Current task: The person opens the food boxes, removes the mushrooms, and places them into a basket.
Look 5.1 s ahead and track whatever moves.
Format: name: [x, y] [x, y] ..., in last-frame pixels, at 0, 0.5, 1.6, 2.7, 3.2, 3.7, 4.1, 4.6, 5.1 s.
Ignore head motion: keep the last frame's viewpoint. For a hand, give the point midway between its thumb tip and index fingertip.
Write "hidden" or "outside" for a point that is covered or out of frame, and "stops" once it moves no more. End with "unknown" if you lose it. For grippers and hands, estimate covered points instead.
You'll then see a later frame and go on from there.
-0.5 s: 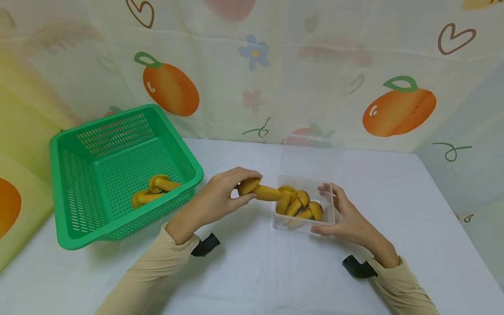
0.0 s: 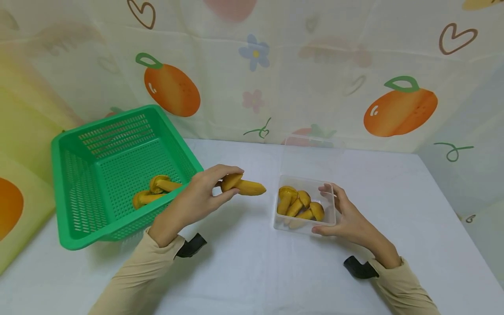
yellow mushroom: [242, 186] [214, 173] [168, 158] [169, 172] [177, 174] stops
left hand: [236, 183] [206, 172] [160, 155] [159, 167] [162, 167] [176, 167] [192, 167] [217, 172] [247, 177]

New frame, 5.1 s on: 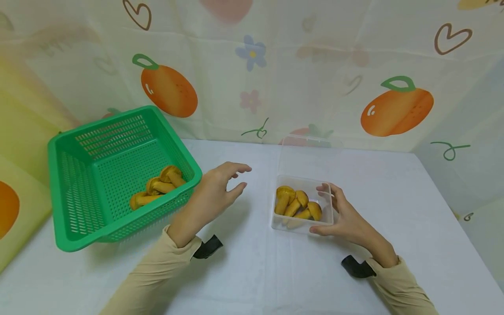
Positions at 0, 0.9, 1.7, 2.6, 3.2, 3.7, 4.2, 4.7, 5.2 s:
left hand: [244, 177] [281, 190] [288, 193] [287, 197] [287, 200] [284, 185] [277, 194] [273, 200] [270, 197]

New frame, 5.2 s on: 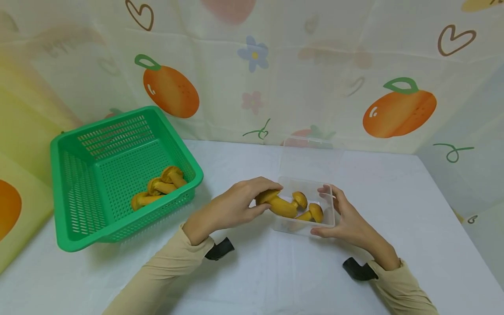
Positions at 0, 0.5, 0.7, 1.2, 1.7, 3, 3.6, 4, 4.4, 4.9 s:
yellow mushroom: [276, 203] [258, 197] [250, 195] [234, 188] [201, 166] [160, 166] [160, 185] stops
left hand: [271, 198] [251, 194] [242, 192] [225, 186] [192, 166] [151, 165] [151, 168] [166, 167] [176, 166] [195, 171]

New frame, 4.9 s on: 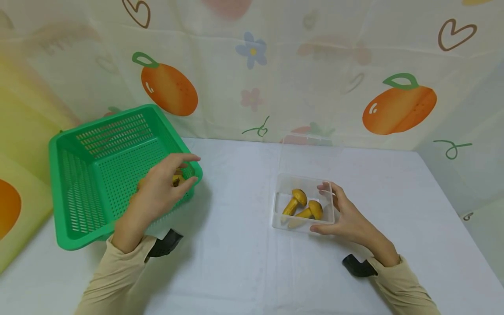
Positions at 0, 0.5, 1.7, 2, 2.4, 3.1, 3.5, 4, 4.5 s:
yellow mushroom: [295, 201] [295, 201] [295, 201] [295, 201] [295, 201] [298, 202] [297, 205] [297, 205] [290, 192]
left hand: [194, 170] [224, 179] [291, 193] [296, 194] [300, 195] [298, 199] [297, 204] [298, 203] [287, 191]

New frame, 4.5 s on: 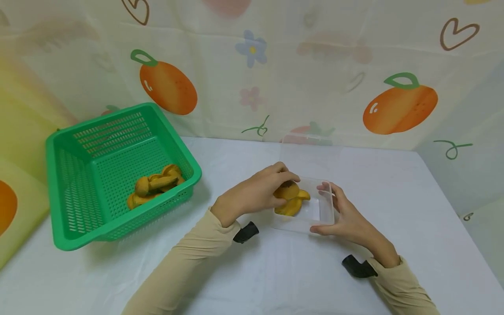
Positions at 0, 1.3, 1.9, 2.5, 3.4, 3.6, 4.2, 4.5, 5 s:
yellow mushroom: [290, 192] [270, 197] [257, 190] [240, 187] [216, 175] [206, 170] [176, 162] [167, 163] [161, 168]
left hand: [287, 191] [265, 200] [251, 194] [235, 190] [211, 178] [201, 174] [173, 166] [165, 166] [159, 170]

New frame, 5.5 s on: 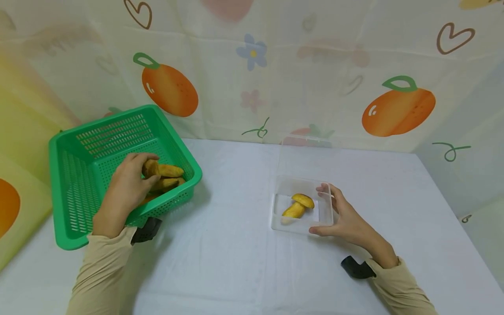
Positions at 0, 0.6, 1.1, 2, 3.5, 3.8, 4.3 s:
left hand: [155, 168] [168, 167] [190, 171] [237, 179] [295, 196] [299, 196] [302, 201]

